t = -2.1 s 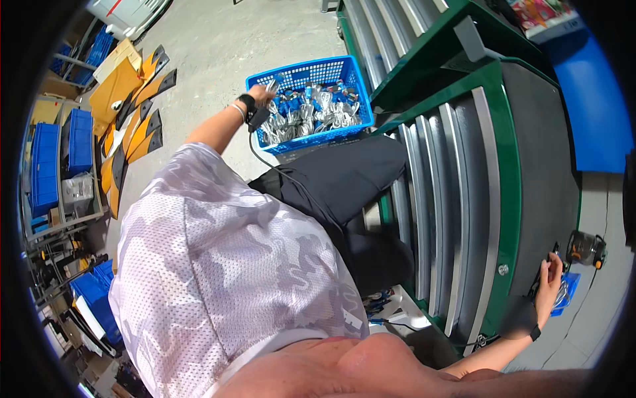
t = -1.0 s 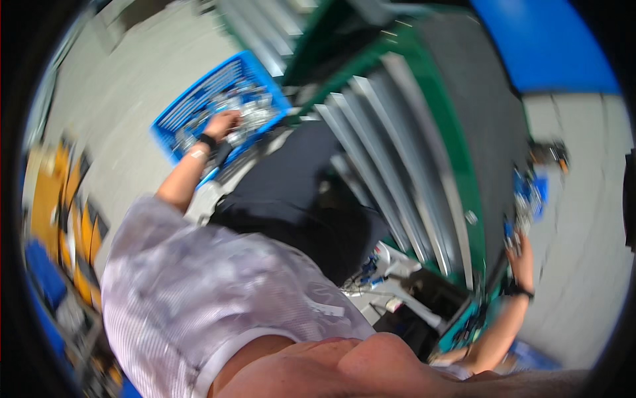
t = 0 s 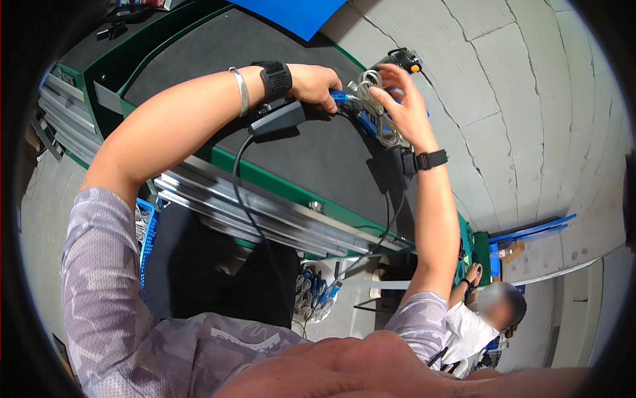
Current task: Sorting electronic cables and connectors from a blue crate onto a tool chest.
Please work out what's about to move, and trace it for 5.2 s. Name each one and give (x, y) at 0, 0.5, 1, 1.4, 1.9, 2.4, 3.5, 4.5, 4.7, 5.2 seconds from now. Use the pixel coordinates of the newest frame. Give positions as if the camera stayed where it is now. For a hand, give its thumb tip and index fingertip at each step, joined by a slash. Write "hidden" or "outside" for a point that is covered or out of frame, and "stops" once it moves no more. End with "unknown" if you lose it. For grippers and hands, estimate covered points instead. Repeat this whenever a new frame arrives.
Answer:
coiled silver cable with blue connector: (364, 92) (376, 79) (383, 95) (384, 93) (386, 95) (388, 97) stops
small adapter board with green terminal: (344, 144) (331, 142) (317, 140) (322, 137) (323, 136) (325, 135) (328, 136) (335, 134) (334, 135) (328, 133)
left hand: (334, 112)/(329, 106) (349, 113)/(345, 97) (357, 120)/(349, 113) (361, 110)/(353, 106) (360, 106)/(349, 105) (364, 89)/(352, 102) (370, 96)/(357, 107) (363, 119)/(348, 115) (365, 119)/(353, 115) (367, 123)/(351, 117)
right hand: (374, 90)/(381, 74) (398, 85)/(363, 88) (388, 89)/(369, 86) (387, 89)/(368, 77) (381, 94)/(369, 79) (381, 93)/(371, 84) (383, 92)/(372, 85) (387, 87)/(367, 85) (384, 92)/(374, 83) (383, 97)/(379, 78)

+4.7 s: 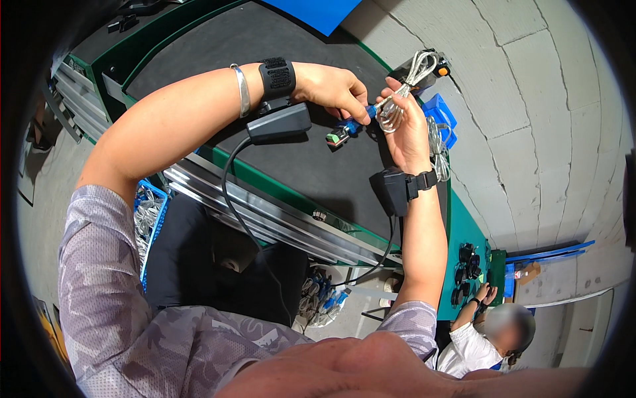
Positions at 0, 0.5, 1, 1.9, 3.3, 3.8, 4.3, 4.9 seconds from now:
coiled silver cable with blue connector: (396, 99) (393, 97) (391, 97) (397, 90) (394, 89) (420, 96) (421, 90) (418, 97)
small adapter board with green terminal: (337, 138) (330, 135) (329, 139) (329, 146) (308, 153) (343, 137) (351, 134) (345, 147)
left hand: (372, 122)/(360, 117) (374, 126)/(358, 119) (379, 120)/(357, 124) (390, 107)/(387, 103) (404, 82)/(398, 102) (403, 103)/(388, 97) (411, 92)/(401, 84) (416, 84)/(409, 92)
right hand: (396, 93)/(387, 81) (396, 98)/(393, 76) (407, 89)/(391, 77) (427, 89)/(400, 68) (414, 87)/(391, 71) (427, 86)/(419, 85) (415, 88)/(416, 83) (435, 90)/(406, 95)

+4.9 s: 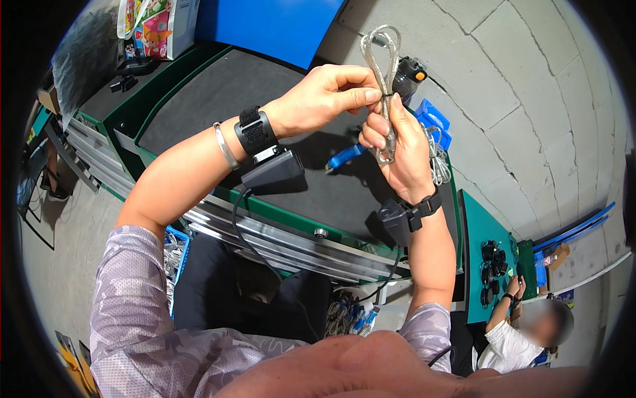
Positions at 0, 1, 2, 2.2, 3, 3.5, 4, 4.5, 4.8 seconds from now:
coiled silver cable with blue connector: (385, 107) (372, 109) (370, 117) (369, 123) (359, 117) (355, 123) (355, 119) (360, 121) (362, 120)
small adapter board with green terminal: (330, 167) (357, 203) (357, 212) (364, 220) (363, 210) (366, 212) (361, 207) (361, 210) (361, 212)
left hand: (377, 96)/(376, 105) (373, 103)/(364, 115) (373, 102)/(364, 116) (371, 102)/(359, 119) (369, 93)/(357, 90) (358, 84)/(354, 46) (358, 80)/(345, 66) (358, 112)/(349, 114) (367, 110)/(356, 121)
right hand: (400, 97)/(375, 109) (378, 103)/(358, 107) (382, 103)/(354, 118) (380, 103)/(353, 124) (373, 103)/(349, 118) (366, 110)/(343, 123) (356, 112)/(343, 119) (358, 114)/(354, 111) (359, 110)/(350, 110)

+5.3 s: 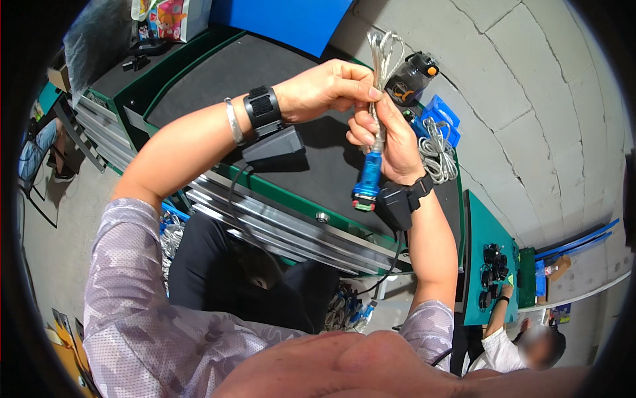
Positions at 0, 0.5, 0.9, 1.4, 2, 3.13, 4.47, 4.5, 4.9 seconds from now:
coiled silver cable with blue connector: (376, 109) (358, 121) (375, 101) (377, 92) (374, 102) (364, 110) (395, 99) (393, 98) (411, 94)
small adapter board with green terminal: (364, 202) (355, 204) (392, 168) hidden hidden (332, 41) (354, 103) (353, 102) (356, 91)
left hand: (380, 91)/(359, 100) (346, 101)/(370, 93) (346, 82)/(351, 71) (367, 107)/(361, 108) (371, 114)/(359, 124) (347, 45)/(343, 48) (366, 106)/(366, 111) (367, 106)/(366, 111) (368, 91)/(370, 97)
right hand: (386, 97)/(367, 96) (367, 100)/(343, 110) (396, 94)/(364, 100) (386, 94)/(371, 84) (384, 97)/(373, 93) (375, 100)/(355, 107) (382, 96)/(376, 91) (382, 96)/(377, 91) (427, 93)/(413, 85)

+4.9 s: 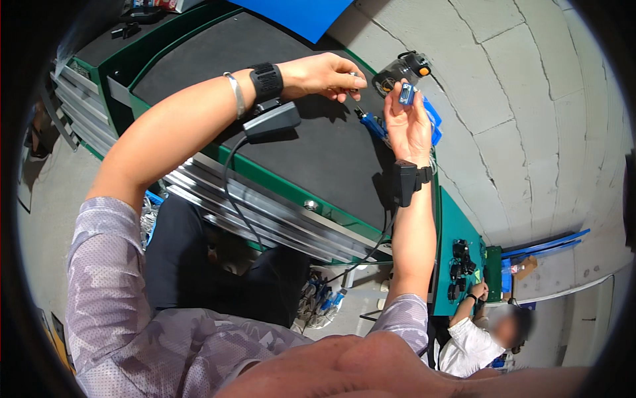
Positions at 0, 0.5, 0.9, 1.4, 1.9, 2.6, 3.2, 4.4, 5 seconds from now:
coiled silver cable with blue connector: (404, 92) (400, 92) (395, 91) (390, 91) (388, 90) (392, 88) (404, 96) (400, 100) (352, 98)
small adapter board with green terminal: (354, 83) (371, 90) (375, 94) (374, 94) (374, 93) (370, 88) (368, 86) (356, 79) (338, 39)
left hand: (366, 84)/(365, 90) (374, 92)/(373, 91) (377, 92)/(378, 90) (375, 94)/(378, 93) (374, 94)/(379, 90) (373, 89)/(376, 85) (366, 90)/(365, 82) (361, 78)/(359, 76) (342, 30)/(339, 36)
right hand: (421, 93)/(408, 83) (419, 93)/(407, 86) (414, 91)/(399, 86) (407, 89)/(390, 83) (407, 89)/(383, 80) (407, 87)/(384, 85) (400, 88)/(387, 90) (382, 88)/(371, 89) (352, 116)/(361, 105)

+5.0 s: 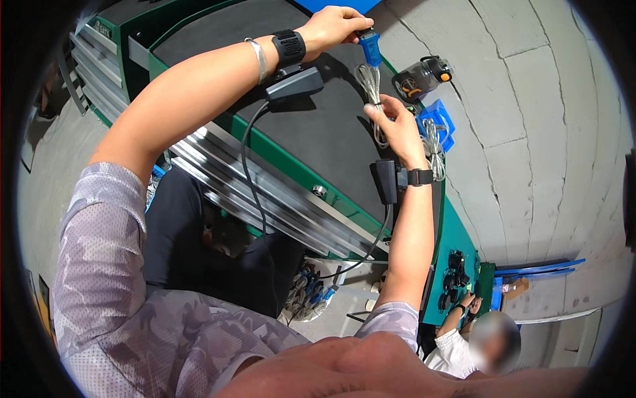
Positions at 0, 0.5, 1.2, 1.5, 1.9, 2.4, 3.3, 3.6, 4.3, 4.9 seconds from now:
coiled silver cable with blue connector: (373, 92) (369, 89) (370, 97) (372, 95) (376, 86) (384, 85) (382, 83) (386, 86) stops
small adapter board with green terminal: (366, 32) (345, 27) hidden hidden hidden hidden hidden hidden hidden hidden
left hand: (371, 23)/(368, 29) (352, 18)/(343, 16) (343, 92)/(359, 73) (349, 90)/(350, 69) (366, 90)/(346, 78) (369, 77)/(378, 63) (358, 69)/(379, 56) (368, 71)/(376, 54) (380, 61)/(378, 51) (372, 74)/(364, 56)
right hand: (370, 109)/(380, 100) (379, 107)/(374, 96) (386, 103)/(372, 98) (382, 109)/(376, 103) (384, 104)/(385, 93) (393, 101)/(392, 92) (392, 102)/(391, 94) (395, 104)/(392, 95) (397, 103)/(398, 93) (396, 102)/(399, 92)

